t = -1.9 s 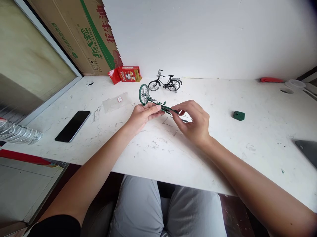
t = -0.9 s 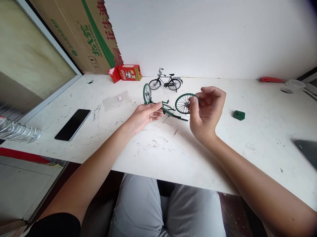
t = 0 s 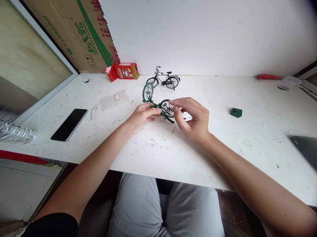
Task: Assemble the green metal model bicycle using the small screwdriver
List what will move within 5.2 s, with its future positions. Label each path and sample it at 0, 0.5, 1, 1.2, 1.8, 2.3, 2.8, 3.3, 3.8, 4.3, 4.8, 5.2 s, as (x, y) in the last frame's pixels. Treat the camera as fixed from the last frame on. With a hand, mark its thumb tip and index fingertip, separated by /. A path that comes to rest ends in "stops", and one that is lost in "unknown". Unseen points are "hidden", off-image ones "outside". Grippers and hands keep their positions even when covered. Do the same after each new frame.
left hand: (163, 109)/(160, 110) (162, 107)/(159, 108) (163, 105)/(158, 107) (163, 106)/(158, 107) (167, 114)/(159, 109) (163, 112)/(160, 108) (164, 111)/(161, 108) (165, 111)/(161, 108) (163, 110)/(159, 109) (164, 111)/(159, 108) (166, 110)/(156, 107) (167, 110)/(155, 106)
right hand: (175, 108)/(168, 106) (172, 110)/(166, 103) (172, 110)/(168, 103) (174, 108)/(170, 103) (170, 111)/(165, 106) (168, 115)/(160, 105) stops

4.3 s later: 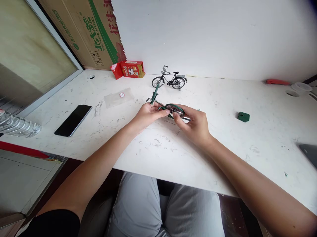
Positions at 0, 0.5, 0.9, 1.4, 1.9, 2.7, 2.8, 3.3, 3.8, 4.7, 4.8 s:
green model bicycle: (160, 105) (160, 104) (160, 104) (161, 104) (164, 102) (163, 99) stops
green spoked model wheel: (175, 110) (174, 109) (174, 109) (174, 110) (179, 108) (178, 105) (178, 105) (181, 103) (179, 106) stops
left hand: (171, 111)/(165, 108) (173, 111)/(162, 107) (174, 111)/(161, 106) (173, 110)/(161, 105) (173, 105)/(167, 106) (166, 105)/(164, 100) (167, 107)/(165, 100) (169, 107)/(165, 102) (165, 104)/(164, 101) (164, 100)/(166, 104) (165, 100)/(167, 105)
right hand: (175, 114)/(169, 107) (175, 114)/(168, 105) (175, 115)/(167, 106) (175, 115)/(167, 107) (179, 112)/(175, 107) (180, 109)/(177, 106) (181, 109)/(177, 105) (181, 107)/(178, 103) (178, 111)/(177, 104) (174, 115)/(178, 100) (177, 113)/(177, 104)

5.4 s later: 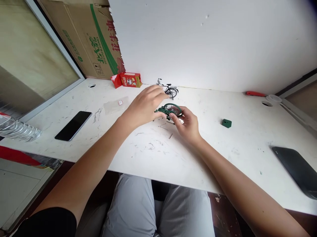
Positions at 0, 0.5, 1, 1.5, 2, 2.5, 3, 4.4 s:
green model bicycle: (163, 112) (164, 114) (165, 119) (165, 123) (166, 124) (162, 119) (164, 119) (169, 125)
green spoked model wheel: (172, 111) (168, 111) (171, 111) (171, 113) (172, 114) (167, 106) (167, 107) (175, 113)
left hand: (168, 117)/(172, 102) (165, 115)/(166, 111) (170, 116)/(168, 108) (174, 120)/(170, 115) (178, 118)/(171, 118) (170, 108)/(165, 111) (170, 109)/(167, 110) (177, 118)/(174, 116)
right hand: (171, 115)/(172, 109) (175, 112)/(172, 111) (178, 111)/(177, 111) (178, 109)/(177, 112) (180, 108)/(179, 113) (186, 104)/(182, 108) (183, 105)/(183, 108) (181, 106)/(180, 112)

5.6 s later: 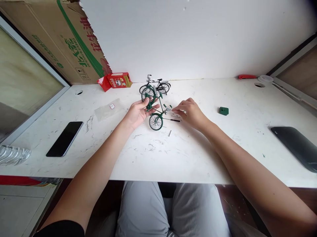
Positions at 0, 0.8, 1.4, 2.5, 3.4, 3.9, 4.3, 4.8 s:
green model bicycle: (154, 109) (156, 111) (159, 114) (163, 118) (162, 120) stops
green spoked model wheel: (148, 96) (152, 99) (156, 100) (163, 105) (164, 108) stops
small green model luggage rack: (176, 113) (181, 112) (182, 102) (173, 104) stops
left hand: (151, 98)/(153, 98) (155, 100)/(155, 103) (160, 103)/(158, 104) (168, 109)/(165, 107) (168, 105)/(167, 110) stops
right hand: (174, 109)/(172, 112) (176, 115)/(177, 117) (180, 99)/(178, 100) (175, 106)/(172, 105) (173, 107)/(171, 106) (177, 102)/(174, 101) (176, 103)/(174, 104) (175, 106)/(174, 105)

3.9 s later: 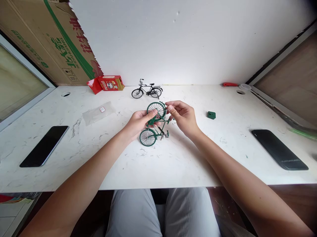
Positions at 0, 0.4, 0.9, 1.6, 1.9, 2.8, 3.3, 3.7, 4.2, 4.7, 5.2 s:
left hand: (159, 109)/(159, 115) (159, 108)/(160, 116) (159, 109)/(159, 114) (158, 109)/(159, 114) (158, 108)/(158, 114) (157, 109)/(156, 112) (156, 109)/(152, 111) (157, 111)/(152, 111) (157, 110)/(153, 111) (157, 112)/(153, 112) (158, 113)/(155, 110)
right hand: (168, 106)/(165, 105) (166, 107)/(165, 108) (166, 110)/(166, 110) (166, 110)/(166, 110) (165, 111)/(165, 106) (163, 114)/(163, 106) (163, 114)/(164, 103) (164, 113)/(164, 103) (165, 112)/(165, 103) stops

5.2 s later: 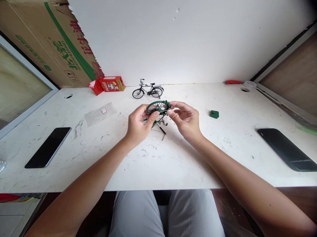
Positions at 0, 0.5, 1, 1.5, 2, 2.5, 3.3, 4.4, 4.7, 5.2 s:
green model bicycle: (158, 118) (160, 121) (159, 121) (158, 123) (142, 110) (139, 109) (140, 110) (144, 115) stops
green spoked model wheel: (157, 109) (158, 108) (158, 109) (157, 110) (138, 97) (134, 97) (135, 99) (140, 104) stops
small silver metal pin: (163, 138) (163, 138) (163, 138) (163, 138) (163, 138) (161, 140) (144, 165) hidden hidden hidden
left hand: (159, 113)/(156, 111) (161, 113)/(154, 104) (161, 114)/(156, 108) (159, 110)/(155, 109) (136, 95)/(137, 95) (133, 97)/(132, 96) (136, 98)/(132, 100) (140, 102)/(138, 102) (141, 103)/(139, 103) (142, 103)/(141, 103)
right hand: (167, 111)/(168, 104) (169, 108)/(168, 102) (168, 109)/(169, 103) (169, 108)/(167, 104) (164, 118)/(160, 117) (162, 143)/(160, 141) (151, 143)/(151, 142) (138, 167)/(144, 170) (140, 160)/(142, 163) (141, 156)/(142, 158)

